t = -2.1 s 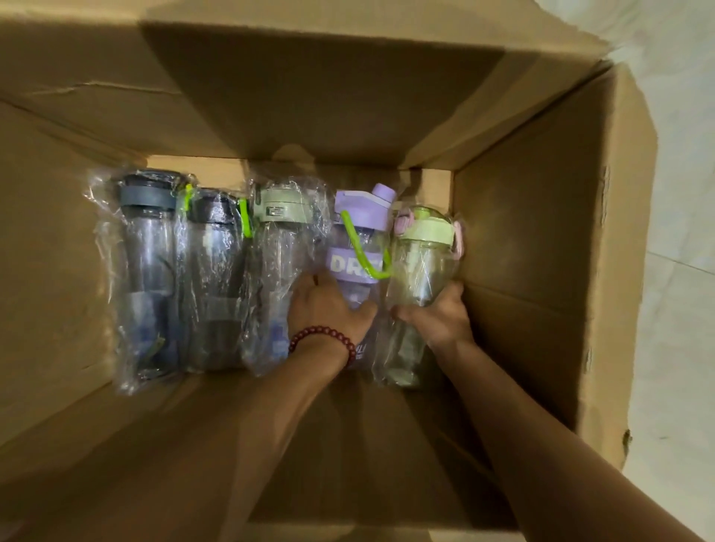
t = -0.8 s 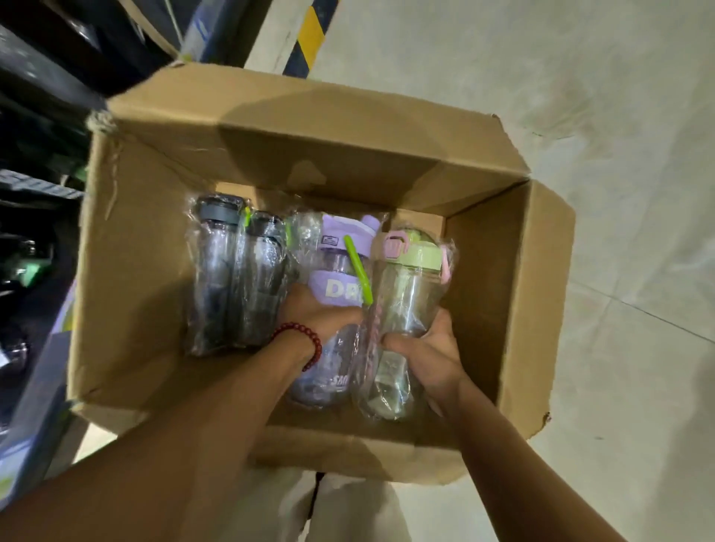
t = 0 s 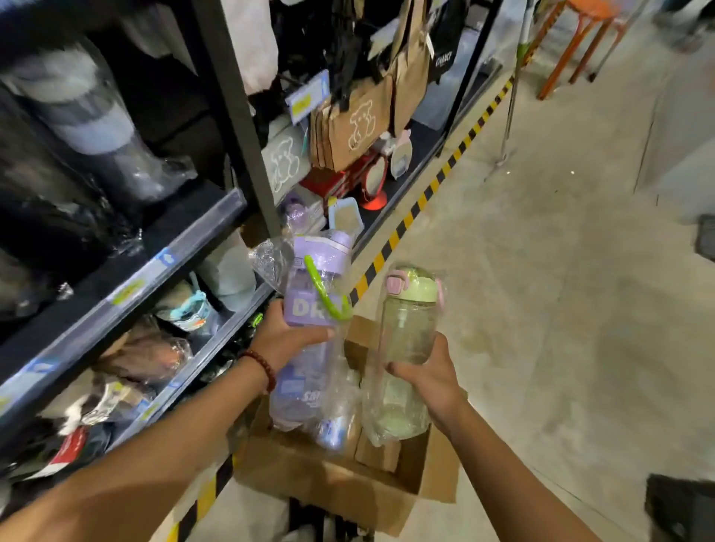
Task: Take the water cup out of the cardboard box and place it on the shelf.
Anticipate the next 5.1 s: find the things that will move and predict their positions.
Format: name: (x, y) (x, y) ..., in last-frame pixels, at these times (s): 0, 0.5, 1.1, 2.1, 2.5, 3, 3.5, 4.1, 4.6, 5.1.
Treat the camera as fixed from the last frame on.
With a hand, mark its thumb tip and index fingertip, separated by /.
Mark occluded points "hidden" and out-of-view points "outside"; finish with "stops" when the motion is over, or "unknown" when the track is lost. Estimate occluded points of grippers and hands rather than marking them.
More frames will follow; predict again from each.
purple bottle with lime strap: (309, 330) (98, 415) hidden hidden outside outside outside outside outside outside
light green bottle with pink latch: (404, 352) (327, 312) outside outside outside outside outside outside outside outside
left hand: (337, 335)/(316, 311) (178, 385)/(167, 326) unknown
right hand: (381, 366)/(409, 335) (312, 352)/(326, 269) outside outside outside outside outside outside outside outside

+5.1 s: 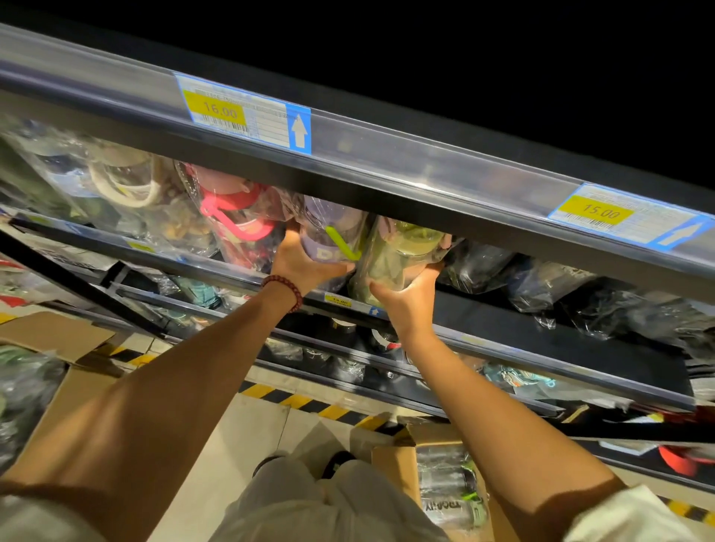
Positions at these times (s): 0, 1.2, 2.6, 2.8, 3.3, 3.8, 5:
smoky bottle with black lid and lime trim: (446, 483) (446, 483) (446, 483) (446, 483) (442, 491) (440, 495) (560, 496)
clear lettered bottle with sage lid: (452, 512) (452, 512) (452, 512) (452, 512) (453, 525) (452, 531) outside
left hand: (351, 263)/(313, 243) (424, 421)/(422, 379) (453, 519)/(454, 494) (439, 504)/(442, 480) (441, 510)/(435, 474) (444, 512)/(434, 475) (578, 533)/(549, 464)
right hand: (369, 280)/(403, 262) (466, 479)/(498, 478) outside (452, 529)/(457, 539) (440, 518)/(453, 528) (446, 516)/(443, 521) outside

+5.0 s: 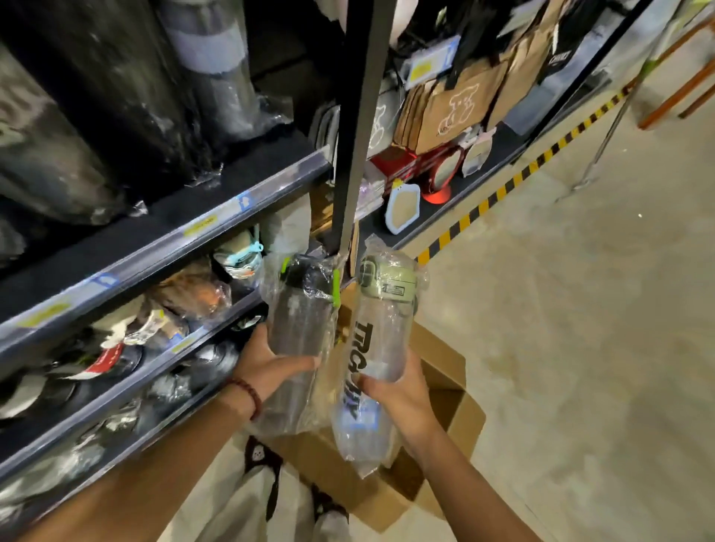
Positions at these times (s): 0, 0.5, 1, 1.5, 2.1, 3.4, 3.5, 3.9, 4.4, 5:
smoky bottle with black lid and lime trim: (297, 341) (117, 373) outside outside outside outside outside outside outside outside
clear lettered bottle with sage lid: (375, 358) (312, 329) (59, 345) (40, 242) (98, 168) (58, 157) (37, 163) outside outside outside
left hand: (321, 356)/(283, 322) (183, 403)/(141, 321) outside outside outside (11, 253)/outside (7, 262)/outside outside outside outside
right hand: (346, 380)/(378, 342) (291, 359)/(321, 299) (80, 390)/(120, 299) (42, 283)/(98, 196) (103, 200)/(141, 140) (66, 202)/(116, 148) (51, 208)/(98, 150) (15, 247)/(62, 174) (31, 253)/(58, 179) (9, 260)/(46, 184)

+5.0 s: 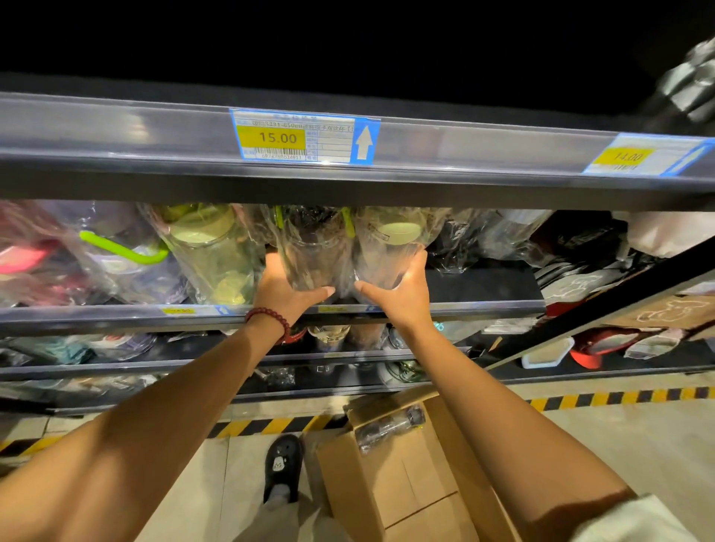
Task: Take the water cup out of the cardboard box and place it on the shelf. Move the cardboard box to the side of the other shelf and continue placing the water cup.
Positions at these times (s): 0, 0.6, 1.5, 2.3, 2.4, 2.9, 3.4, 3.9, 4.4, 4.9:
smoky bottle with black lid and lime trim: (316, 255) (304, 247) stops
tall smoky bottle with gray lid: (390, 428) (390, 428) (390, 428) (389, 432) (390, 434) (433, 470) (504, 475) (497, 466) outside outside
left hand: (332, 288)/(283, 252) (361, 371)/(342, 339) (415, 474)/(411, 451) (389, 454)/(381, 425) (393, 457)/(385, 433) (429, 501)/(433, 474) (502, 507)/(490, 453) (398, 416)/(379, 386) outside unknown
right hand: (356, 281)/(399, 251) (445, 380)/(462, 367) (439, 513)/(446, 517) (397, 477)/(400, 479) (397, 474)/(399, 476) (451, 475)/(442, 471) (507, 461)/(532, 457) (500, 470)/(518, 409) outside/(86, 513) outside

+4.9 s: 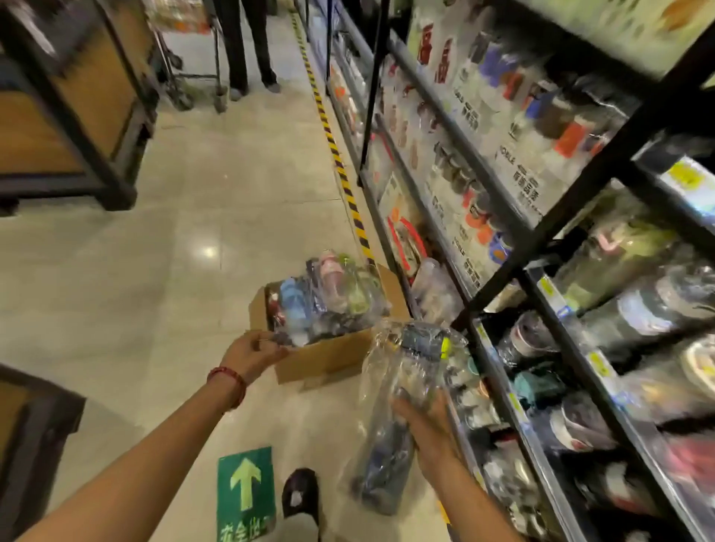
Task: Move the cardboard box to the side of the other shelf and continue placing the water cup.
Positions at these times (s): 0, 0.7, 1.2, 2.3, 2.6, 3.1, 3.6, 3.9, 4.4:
tall smoky bottle with gray lid: (400, 416) (383, 298) (385, 287) (376, 286) (401, 290) (554, 387) outside outside hidden
clear bottle with pink lid and band: (333, 282) (333, 282) (333, 282) (318, 259) (323, 247) (464, 266) outside outside hidden
left hand: (287, 350)/(282, 344) (325, 272)/(309, 269) (349, 272)/(327, 272) (330, 261)/(319, 252) (331, 256)/(330, 241) (460, 295)/(473, 250) outside unknown
right hand: (389, 404)/(413, 377) (370, 284)/(400, 280) (374, 276)/(396, 272) (365, 271)/(393, 274) (385, 269)/(430, 278) (554, 366)/(627, 389) outside unknown

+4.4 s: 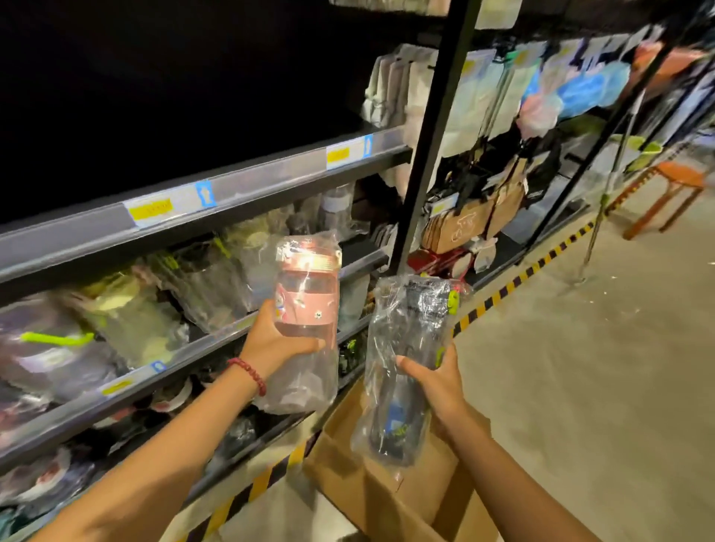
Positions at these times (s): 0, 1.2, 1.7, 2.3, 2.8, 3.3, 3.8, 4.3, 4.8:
tall smoky bottle with gray lid: (409, 369) (420, 276) (389, 239) (377, 221) (372, 222) (370, 218) (364, 220) (363, 217) (366, 214)
clear bottle with pink lid and band: (304, 322) (355, 282) (334, 252) (329, 240) (324, 238) (324, 240) (319, 244) (316, 246) (311, 246)
left hand: (325, 345)/(298, 303) (392, 282)/(352, 269) (365, 252)/(327, 238) (357, 241)/(327, 223) (345, 235)/(332, 227) (343, 238)/(329, 229) (337, 243)/(321, 231) (334, 245)/(318, 240) (327, 245)/(310, 244)
right hand: (395, 357)/(431, 329) (416, 272)/(428, 250) (377, 234)/(388, 218) (361, 219)/(377, 195) (357, 211)/(374, 189) (351, 216)/(369, 200) (349, 223)/(361, 207) (353, 219)/(360, 205) (353, 216)/(358, 203)

